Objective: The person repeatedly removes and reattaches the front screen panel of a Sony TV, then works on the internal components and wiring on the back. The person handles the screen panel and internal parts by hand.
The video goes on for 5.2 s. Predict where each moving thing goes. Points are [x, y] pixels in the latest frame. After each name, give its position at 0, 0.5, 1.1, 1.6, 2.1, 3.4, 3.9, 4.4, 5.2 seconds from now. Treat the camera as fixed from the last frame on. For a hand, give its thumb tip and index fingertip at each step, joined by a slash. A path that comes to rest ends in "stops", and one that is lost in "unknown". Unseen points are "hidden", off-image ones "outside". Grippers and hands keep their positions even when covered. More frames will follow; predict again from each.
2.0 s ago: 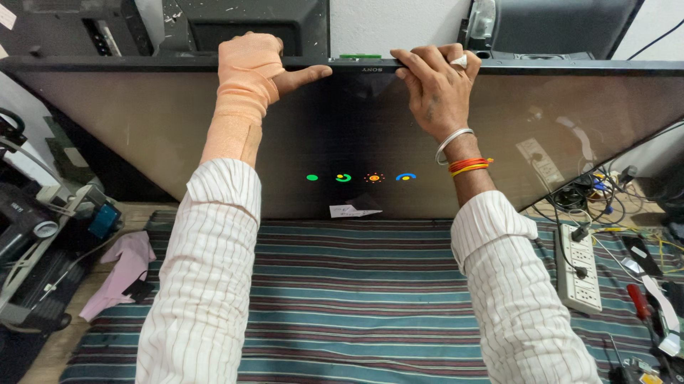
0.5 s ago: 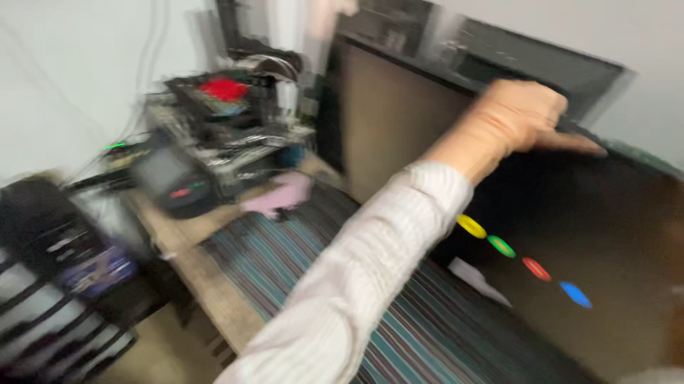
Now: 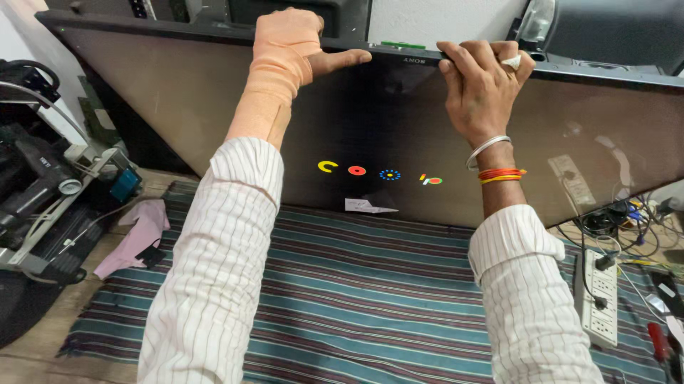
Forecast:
right hand: [450, 64]/[446, 56] [442, 74]/[438, 66] [443, 72]/[435, 63] [440, 69]/[436, 61] [440, 67]/[435, 59] [435, 65]/[433, 55] [432, 65]/[429, 56] [432, 63]/[429, 55] [434, 63]/[430, 49]

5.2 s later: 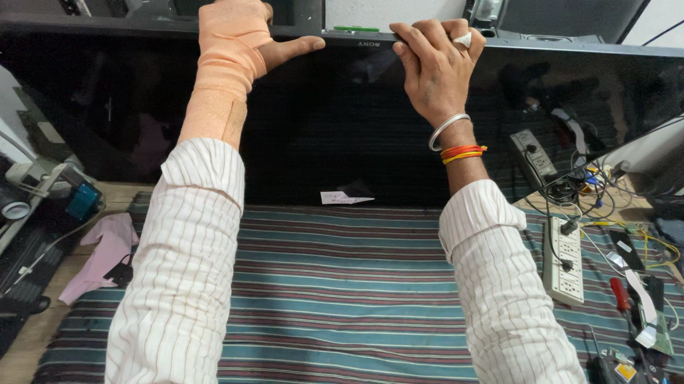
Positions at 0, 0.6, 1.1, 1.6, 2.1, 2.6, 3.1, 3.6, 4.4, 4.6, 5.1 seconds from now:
left hand: [317, 52]/[262, 47] [319, 52]/[262, 46] [322, 51]/[265, 45] [320, 52]/[264, 42] [319, 52]/[263, 38] [320, 52]/[265, 36] [317, 54]/[261, 45] [317, 53]/[264, 31] [315, 53]/[265, 34] [316, 53]/[261, 40] outside
right hand: [399, 44]/[394, 30] [400, 44]/[396, 33] [400, 44]/[398, 34] [397, 45]/[395, 36] [398, 44]/[395, 35] [396, 46]/[394, 35] [395, 47]/[393, 37] [395, 45]/[393, 36] [396, 49]/[396, 30] [459, 41]/[523, 27] [539, 34]/[582, 80]

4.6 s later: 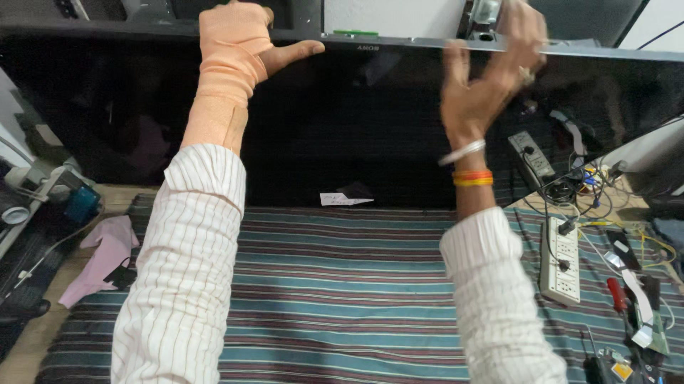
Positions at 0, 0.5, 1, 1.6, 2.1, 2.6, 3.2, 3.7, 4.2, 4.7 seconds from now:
Sony flat-screen TV: [346, 137] [349, 137] [352, 140] [369, 251] [355, 360] [348, 369] [352, 369] [353, 364] [354, 379] [354, 379]
left hand: [317, 55]/[262, 42] outside outside/[121, 43] [209, 233]/[103, 250] outside outside outside outside outside outside
right hand: [458, 41]/[521, 27] [537, 33]/[581, 78] [545, 43]/[609, 78] [597, 238]/[623, 259] outside outside outside outside outside outside

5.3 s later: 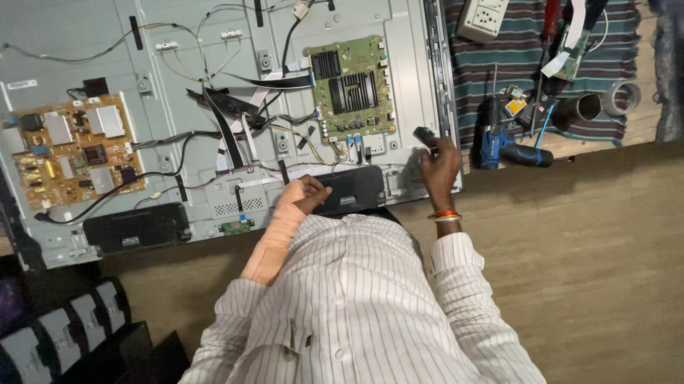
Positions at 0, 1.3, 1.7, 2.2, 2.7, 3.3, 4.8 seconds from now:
small black button module: [426, 138] [444, 158] [441, 163] [442, 163] [441, 156] [451, 149] [451, 149]
left hand: [329, 191]/[322, 191] [331, 190]/[326, 194] [330, 189]/[326, 194] [331, 188]/[327, 192] [340, 181]/[335, 184] [357, 175]/[351, 178] [362, 171]/[355, 178]
right hand: [422, 150]/[428, 140] [427, 168]/[439, 159] [425, 171]/[436, 163] [427, 175]/[441, 161] [427, 158]/[430, 152] [382, 188]/[383, 167] [381, 183]/[384, 164]

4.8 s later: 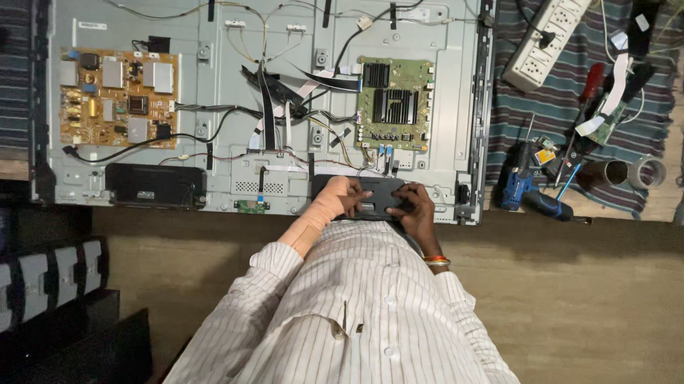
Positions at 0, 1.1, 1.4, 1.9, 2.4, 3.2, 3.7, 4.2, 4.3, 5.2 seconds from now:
right hand: [385, 211]/[393, 193] [384, 210]/[392, 196] [384, 209]/[392, 195] [384, 209]/[392, 194] [383, 210]/[392, 194] [381, 209]/[390, 194] [450, 198]/[461, 190] [451, 196]/[464, 188] stops

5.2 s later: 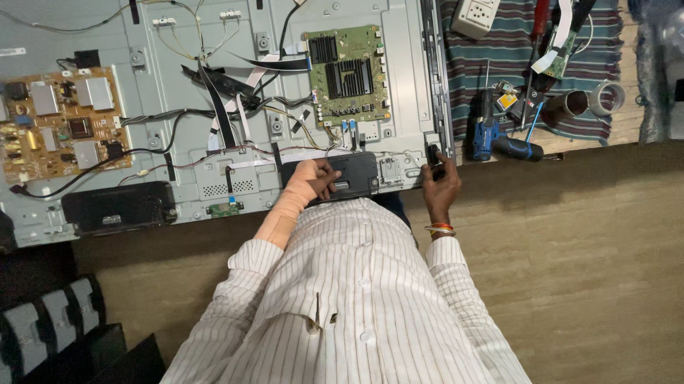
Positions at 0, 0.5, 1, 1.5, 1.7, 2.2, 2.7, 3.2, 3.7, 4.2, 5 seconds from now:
left hand: [340, 174]/[334, 176] [339, 173]/[334, 175] [338, 173]/[333, 175] [339, 173]/[333, 175] [338, 173]/[333, 174] [339, 174]/[333, 176] [339, 173]/[333, 175] [338, 173]/[333, 175] [338, 173]/[333, 174] [339, 174]/[334, 175] [289, 202]/[285, 202]
right hand: [425, 164]/[437, 152] [426, 162]/[436, 151] [426, 162]/[436, 150] [425, 162]/[437, 150] [425, 162]/[436, 150] [426, 163]/[437, 152] [425, 162]/[437, 151] [426, 162]/[436, 152] [426, 161]/[436, 151] [429, 159]/[441, 150] [329, 208]/[316, 180]

